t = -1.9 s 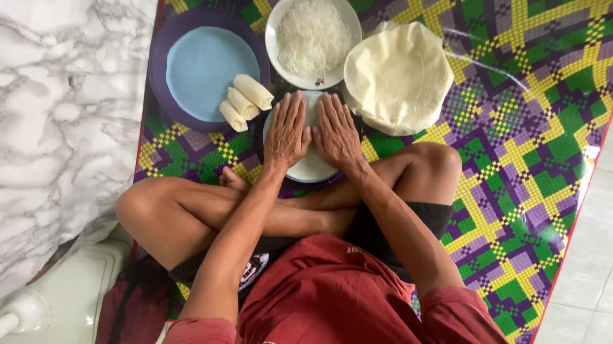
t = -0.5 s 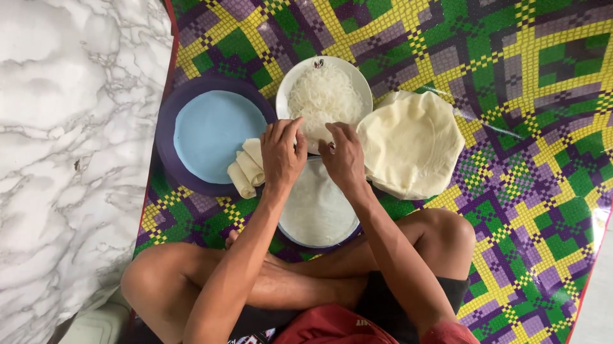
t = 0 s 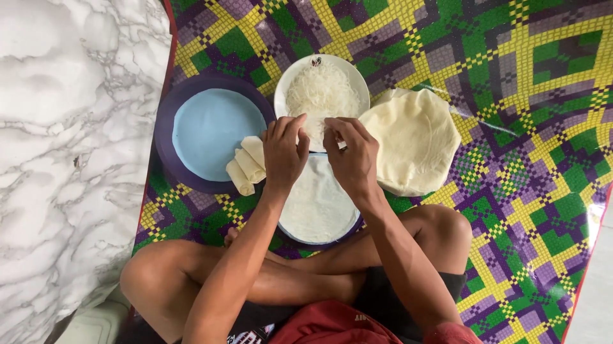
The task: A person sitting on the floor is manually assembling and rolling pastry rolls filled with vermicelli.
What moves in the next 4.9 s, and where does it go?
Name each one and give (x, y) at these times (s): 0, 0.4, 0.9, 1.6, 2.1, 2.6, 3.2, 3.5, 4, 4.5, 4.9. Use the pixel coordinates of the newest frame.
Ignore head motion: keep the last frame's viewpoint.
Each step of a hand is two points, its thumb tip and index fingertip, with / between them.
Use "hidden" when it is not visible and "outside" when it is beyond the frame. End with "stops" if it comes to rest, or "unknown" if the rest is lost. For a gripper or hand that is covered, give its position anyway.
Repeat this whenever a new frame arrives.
clump of white vermicelli: (316, 132) (320, 130) (317, 130) (329, 129) (328, 133) (329, 133) (321, 129) (325, 130) (327, 130) (318, 136) (315, 134)
left hand: (302, 129)/(307, 115) (298, 129)/(304, 115) (300, 129)/(306, 115) (316, 134)/(321, 123) (318, 134)/(323, 127) (316, 130)/(320, 123) (306, 122)/(313, 114) (309, 119)/(321, 115) (317, 128)/(319, 121) (309, 136)/(311, 127) (306, 127)/(309, 121)
right hand: (330, 128)/(325, 117) (342, 136)/(338, 123) (333, 126)/(330, 120) (349, 129)/(342, 122) (343, 135)/(336, 127) (344, 140)/(339, 126) (339, 128)/(336, 121) (340, 136)/(332, 123) (340, 131)/(337, 122) (327, 142)/(325, 127) (329, 137)/(326, 132)

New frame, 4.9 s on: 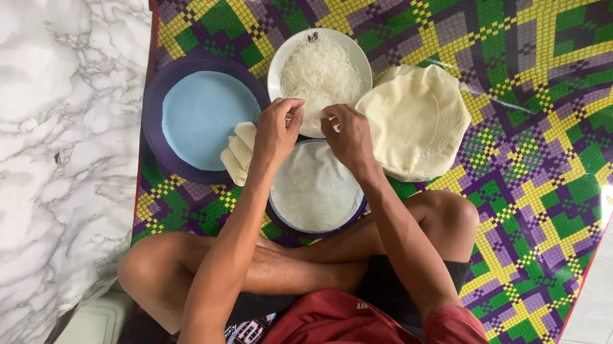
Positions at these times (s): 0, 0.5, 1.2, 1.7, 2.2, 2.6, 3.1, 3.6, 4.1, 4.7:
clump of white vermicelli: (312, 118) (321, 112) (320, 112) (329, 111) (319, 109) (316, 108) (315, 114) (319, 114) (324, 119) (322, 119)
left hand: (302, 110)/(305, 103) (320, 117)/(322, 102) (326, 128)/(319, 88) (317, 117)/(319, 108) (314, 114)/(316, 102) (307, 112)/(312, 100) (312, 114)/(319, 103) (299, 117)/(312, 107) (318, 125)/(314, 121) (318, 126)/(316, 122)
right hand: (327, 121)/(323, 115) (332, 114)/(324, 103) (340, 110)/(326, 102) (355, 111)/(344, 100) (317, 135)/(311, 135) (332, 120)/(326, 122) (322, 129)/(320, 90) (334, 116)/(333, 100) (337, 112)/(334, 103) (338, 111)/(333, 103)

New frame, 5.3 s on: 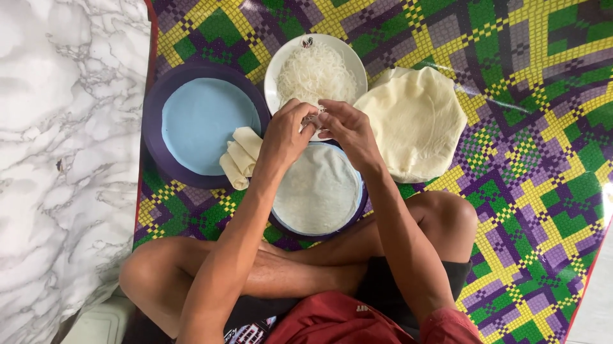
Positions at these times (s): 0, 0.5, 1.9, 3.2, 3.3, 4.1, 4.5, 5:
clump of white vermicelli: (314, 118) (320, 116) (317, 113) (317, 111) (319, 113) (319, 135) (315, 198) (299, 223)
left hand: (314, 125)/(318, 115) (311, 114)/(316, 106) (307, 112)/(314, 104) (316, 115)/(315, 104) (312, 116)/(315, 105) (307, 135)/(311, 129) (310, 203)/(311, 193) (291, 229)/(290, 219)
right hand: (321, 114)/(319, 102) (330, 114)/(326, 106) (324, 121)/(322, 112) (325, 112)/(324, 101) (329, 113)/(327, 104) (332, 138)/(328, 129) (325, 197)/(324, 189) (314, 224)/(308, 213)

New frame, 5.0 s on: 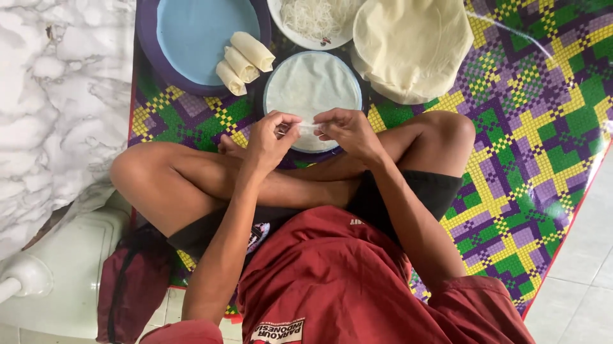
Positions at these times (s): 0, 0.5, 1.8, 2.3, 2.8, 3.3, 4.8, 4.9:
left hand: (300, 129)/(300, 121) (291, 129)/(292, 124) (306, 130)/(307, 124) (304, 128)/(302, 121) (304, 127)/(309, 120) (310, 125)/(305, 124) (309, 131)/(312, 121) (307, 128)/(313, 119)

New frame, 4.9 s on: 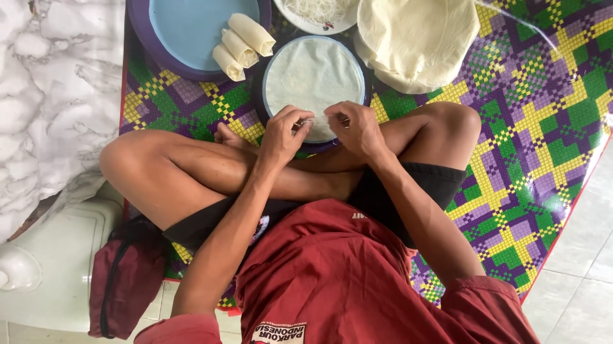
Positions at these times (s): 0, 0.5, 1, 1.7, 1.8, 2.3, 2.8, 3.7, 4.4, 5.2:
left hand: (308, 119)/(315, 111) (305, 114)/(311, 107) (304, 122)/(313, 100) (300, 117)/(307, 96) (303, 117)/(308, 99) (308, 121)/(312, 97) (296, 116)/(302, 100) (302, 122)/(307, 117) (309, 124)/(307, 108) (308, 122)/(307, 114)
right hand: (333, 117)/(327, 111) (334, 115)/(327, 109) (333, 115)/(321, 107) (329, 119)/(321, 112) (322, 127)/(320, 108) (330, 122)/(321, 112) (319, 124)/(312, 116) (334, 118)/(325, 113) stops

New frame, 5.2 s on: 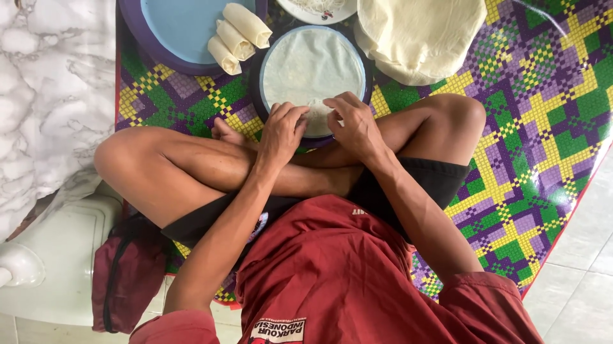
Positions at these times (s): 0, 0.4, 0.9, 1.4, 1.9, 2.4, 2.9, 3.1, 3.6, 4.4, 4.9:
clump of white vermicelli: (317, 114) (317, 116) (320, 114) (317, 116) (330, 124) stops
small pinch of vermicelli strands: hidden hidden hidden hidden hidden hidden hidden (344, 8) outside (344, 77) (337, 113)
left hand: (308, 117)/(307, 108) (309, 118)/(306, 110) (313, 121)/(305, 111) (305, 107)/(303, 105) (313, 105)/(307, 109) (326, 69)/(315, 74) (314, 35)/(322, 16) (312, 23)/(320, 6) (314, 25)/(319, 3) (342, 83)/(344, 67) (333, 117)/(332, 111)
right hand: (333, 114)/(325, 103) (333, 115)/(326, 108) (334, 114)/(326, 101) (329, 116)/(326, 101) (326, 101)/(331, 101) (340, 74)/(341, 80) (331, 28)/(339, 29) (338, 1)/(335, 4) outside (351, 78)/(349, 74) (352, 111)/(340, 105)

